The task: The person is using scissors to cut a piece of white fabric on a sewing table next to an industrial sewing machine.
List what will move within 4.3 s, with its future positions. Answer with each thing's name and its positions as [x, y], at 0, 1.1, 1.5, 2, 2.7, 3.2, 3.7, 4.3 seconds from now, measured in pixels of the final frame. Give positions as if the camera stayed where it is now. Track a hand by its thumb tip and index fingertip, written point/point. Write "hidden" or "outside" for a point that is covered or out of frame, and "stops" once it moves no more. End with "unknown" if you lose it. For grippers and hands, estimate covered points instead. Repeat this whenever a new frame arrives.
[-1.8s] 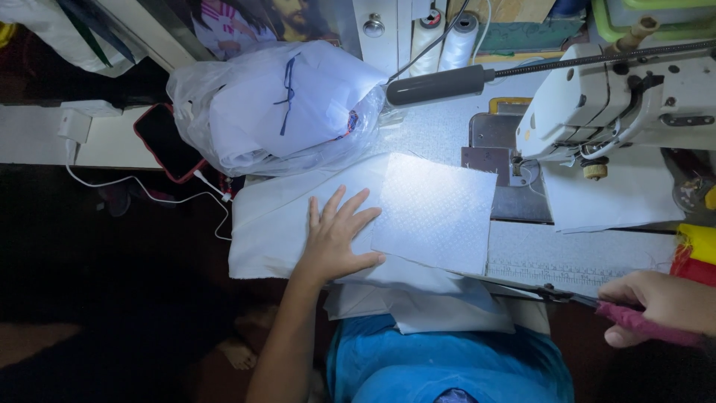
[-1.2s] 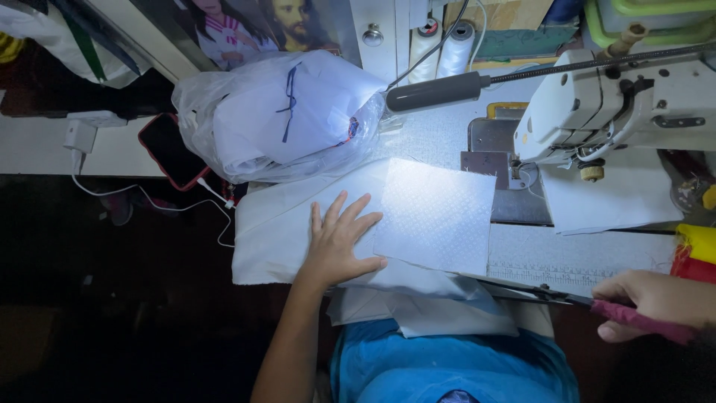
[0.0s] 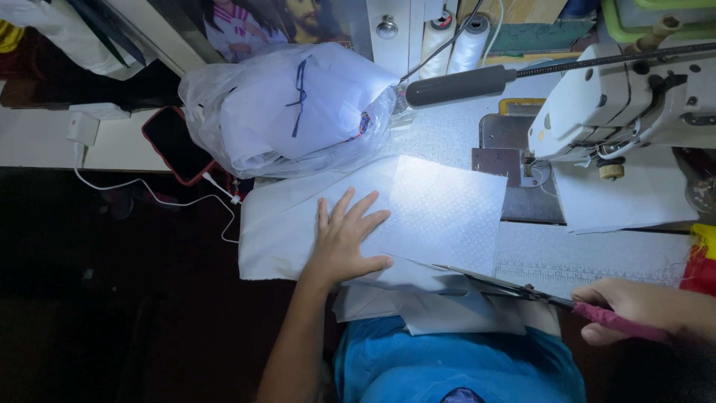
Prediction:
scissors with pink-wrapped handle: [550, 299] [538, 297] [523, 294] [523, 296] [508, 295] [505, 295] [494, 290] [477, 286]
left hand: [391, 264]/[390, 216] [388, 274]/[390, 217] stops
right hand: [570, 335]/[585, 331] [559, 331]/[575, 327] [547, 323]/[555, 324] [540, 332]/[560, 328] [532, 325]/[547, 322] [520, 334]/[549, 327] [510, 323]/[535, 320] [490, 324]/[516, 315]

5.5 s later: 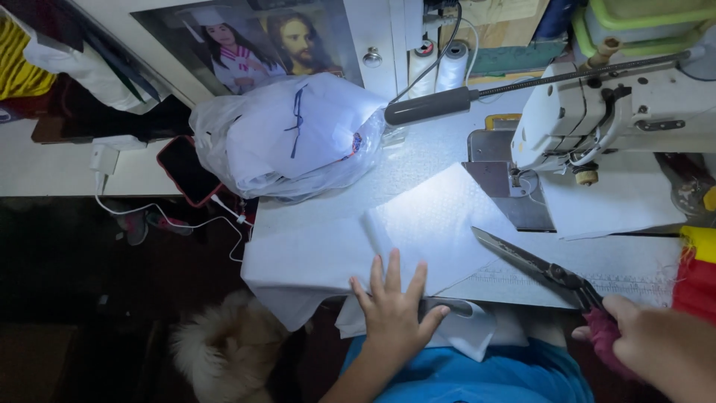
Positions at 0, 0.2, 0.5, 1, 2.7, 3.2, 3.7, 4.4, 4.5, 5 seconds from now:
scissors with pink-wrapped handle: [563, 278] [564, 278] [563, 276] [585, 270] [540, 365] hidden hidden [493, 322] [488, 318] [482, 319]
large white fabric: [330, 260] [334, 269] [365, 282] [389, 282] [387, 278] stops
white textured square piece: [439, 227] [443, 228] [448, 229] [458, 215] stops
left hand: [449, 308]/[424, 264] [419, 279]/[418, 247] [418, 259]/[414, 235] [422, 238]/[416, 218] [384, 223]/[399, 213] [386, 228]/[397, 211] [385, 227]/[396, 211] [381, 226]/[396, 217] stops
right hand: [584, 336]/[605, 332] [598, 332]/[607, 331] [588, 323]/[609, 329] [613, 348]/[621, 332] outside unknown

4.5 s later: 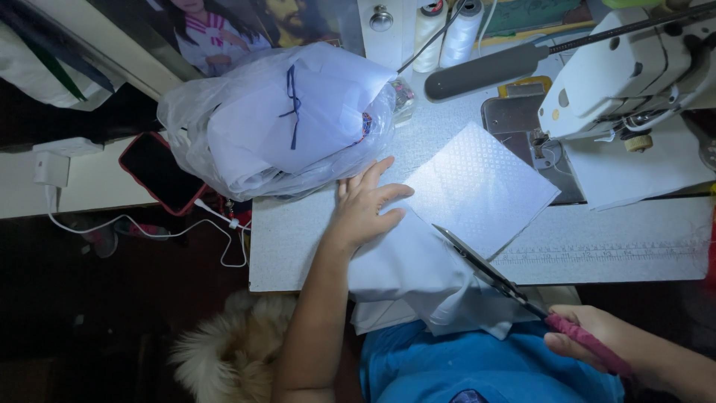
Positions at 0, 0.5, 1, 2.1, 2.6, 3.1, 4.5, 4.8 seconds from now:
scissors with pink-wrapped handle: [519, 298] [510, 298] [503, 297] [477, 271] [462, 257] [464, 256] [486, 255] [478, 248]
left hand: [399, 214]/[413, 201] [399, 213]/[413, 201] [395, 214]/[413, 200] [392, 219]/[409, 199] [396, 221]/[407, 199] [398, 223]/[408, 196] [401, 240]/[413, 206] [406, 236]/[390, 170]
right hand: [539, 334]/[549, 346] [526, 336]/[548, 347] [518, 333]/[533, 345] [490, 304]/[509, 317] [470, 286]/[492, 298] [473, 287]/[490, 299] [508, 288]/[519, 293] [496, 282]/[512, 287]

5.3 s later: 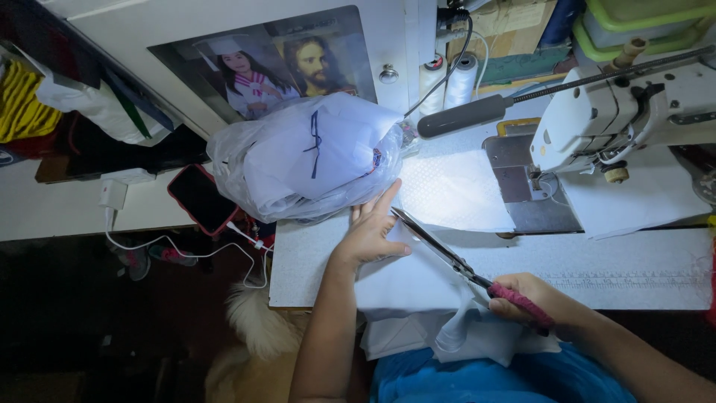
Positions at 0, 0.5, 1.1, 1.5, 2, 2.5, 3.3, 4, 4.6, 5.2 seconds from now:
scissors with pink-wrapped handle: [469, 273] [509, 234] [490, 169] [498, 190] stops
white textured square piece: [453, 194] [453, 194] [453, 194] [439, 251] [614, 299] [715, 167] [656, 217] [659, 207] [620, 207] [635, 201]
left hand: [408, 253]/[403, 188] [403, 254]/[417, 244] [373, 248]/[395, 251] [390, 250]/[401, 222] [391, 251]/[392, 244] [393, 249]/[392, 243] [394, 249]/[394, 243] [396, 248]/[396, 243] [395, 249]/[396, 244] [409, 244]/[407, 242]
right hand: [484, 305]/[492, 314] [505, 282]/[537, 280] [480, 220]/[479, 195] [427, 214]/[424, 206] [590, 259]/[589, 252] [689, 159]/[682, 149] [661, 194]/[704, 205] [590, 183]/[594, 174] [601, 165]/[604, 172] [521, 260]/[518, 236]

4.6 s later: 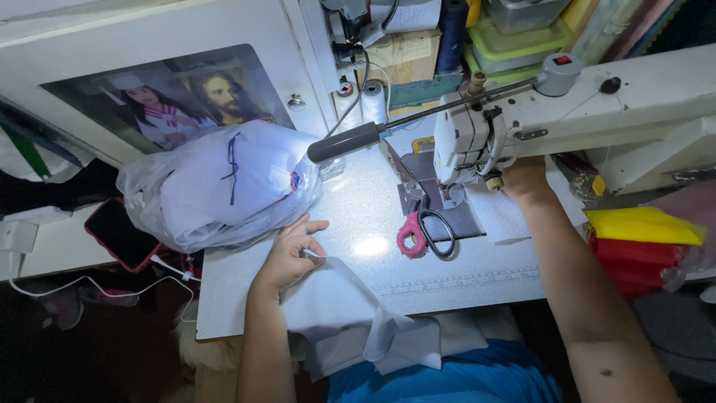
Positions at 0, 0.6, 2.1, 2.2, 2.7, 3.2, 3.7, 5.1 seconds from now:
large white fabric: [347, 308] [345, 308] [379, 319] [392, 346] [399, 270] [392, 255] [383, 257] [407, 297]
left hand: [326, 264]/[326, 258] [337, 257]/[333, 256] [263, 235]/[266, 231] [308, 217]/[322, 217] [351, 211]/[335, 187] [353, 262]/[350, 264] [332, 244]/[332, 233] [363, 277]/[354, 222]
right hand: [506, 172]/[510, 177] [432, 262]/[429, 240] unknown

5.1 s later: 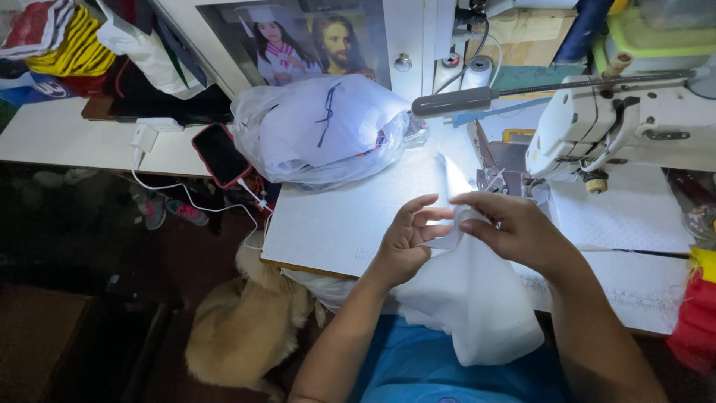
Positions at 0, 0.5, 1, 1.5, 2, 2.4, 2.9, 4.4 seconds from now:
scissors with pink-wrapped handle: [490, 175] [490, 175] [490, 175] [490, 175] [490, 175] [495, 191] [525, 188] [518, 188]
large white fabric: [470, 280] [499, 282] [529, 303] [424, 382] [398, 249] [392, 263] [391, 260] [399, 261]
left hand: [426, 250]/[433, 195] [395, 264]/[407, 255] [393, 287]/[385, 281] [281, 354]/[277, 345] [340, 199]/[341, 188] [422, 235]/[420, 209] [458, 217]/[458, 209] [460, 205]/[461, 207]
right hand: [465, 225]/[452, 207] [576, 218]/[582, 220] [672, 277]/[692, 247] [570, 326]/[570, 310] [462, 211]/[466, 211] [483, 237]/[490, 210] [507, 238]/[509, 215] [484, 307]/[487, 288]

